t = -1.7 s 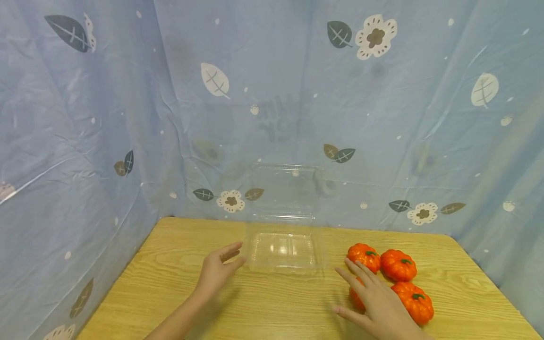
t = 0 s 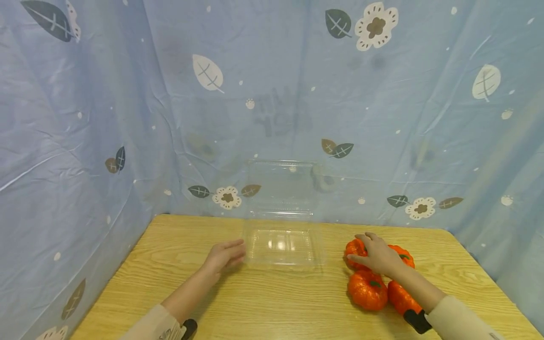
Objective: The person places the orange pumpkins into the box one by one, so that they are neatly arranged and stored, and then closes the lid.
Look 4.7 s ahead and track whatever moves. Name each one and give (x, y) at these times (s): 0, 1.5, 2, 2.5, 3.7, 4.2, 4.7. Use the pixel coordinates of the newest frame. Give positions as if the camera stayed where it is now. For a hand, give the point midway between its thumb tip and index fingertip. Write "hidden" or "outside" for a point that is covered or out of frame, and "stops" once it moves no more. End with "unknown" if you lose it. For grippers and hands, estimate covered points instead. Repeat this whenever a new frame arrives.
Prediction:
small orange pumpkin: (359, 254) (359, 253) (358, 251) (358, 252) (322, 236) (306, 233) (290, 235)
right hand: (355, 250) (353, 251) (351, 250) (351, 251) (316, 236) (301, 234) (284, 237)

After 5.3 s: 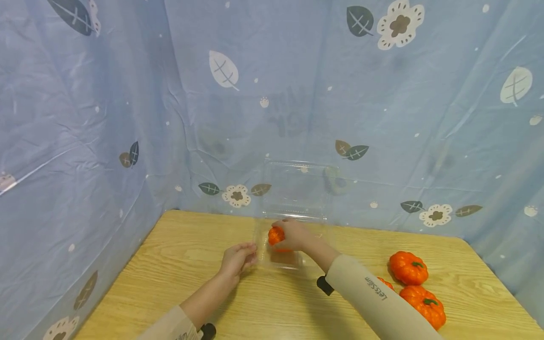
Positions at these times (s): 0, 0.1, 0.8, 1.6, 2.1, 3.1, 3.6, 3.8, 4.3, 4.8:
right hand: (274, 238) (272, 238) (267, 235) (266, 231) (267, 230) (268, 245) (284, 251) (291, 251) (307, 255) (326, 260)

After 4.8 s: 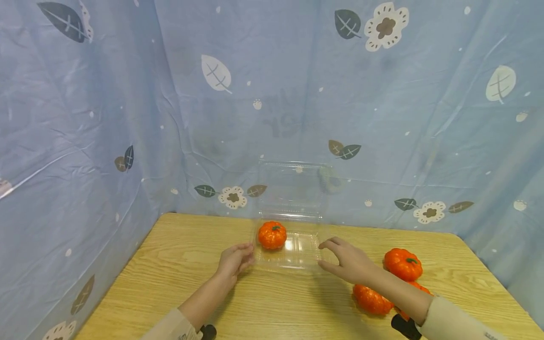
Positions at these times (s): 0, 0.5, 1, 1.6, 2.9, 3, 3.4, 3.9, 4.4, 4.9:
right hand: (320, 258) (337, 261) (343, 260) (368, 258) (398, 255) (398, 255) (396, 258) stops

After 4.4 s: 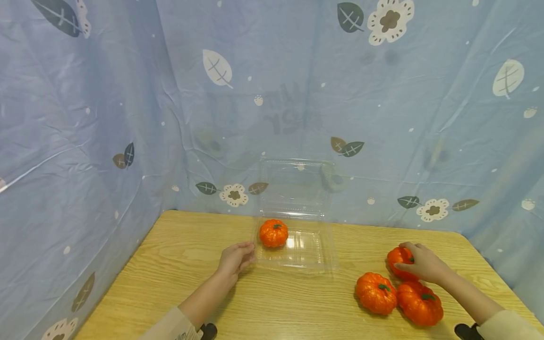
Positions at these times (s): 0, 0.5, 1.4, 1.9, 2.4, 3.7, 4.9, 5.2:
small orange pumpkin: (404, 263) (404, 263) (407, 258) (412, 258) (415, 259) (404, 255) (372, 246) (362, 244)
right hand: (401, 258) (400, 260) (402, 255) (408, 255) (411, 255) (399, 254) (367, 245) (356, 244)

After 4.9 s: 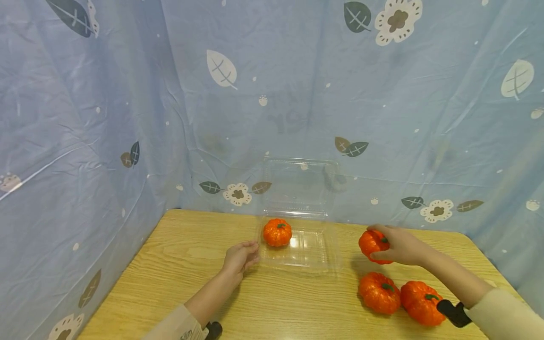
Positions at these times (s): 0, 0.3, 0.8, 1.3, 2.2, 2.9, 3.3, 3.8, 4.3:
small orange pumpkin: (376, 246) (366, 244) (350, 240) (335, 236) (317, 234) (310, 237) (307, 237) stops
right hand: (370, 245) (360, 244) (345, 240) (332, 236) (315, 234) (307, 237) (303, 236) (302, 234) (302, 231)

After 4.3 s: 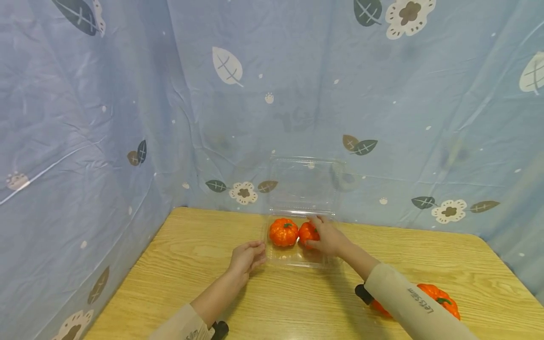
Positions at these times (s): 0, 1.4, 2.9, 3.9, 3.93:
right hand: (309, 230) (331, 234) (372, 263) (379, 277) (379, 277)

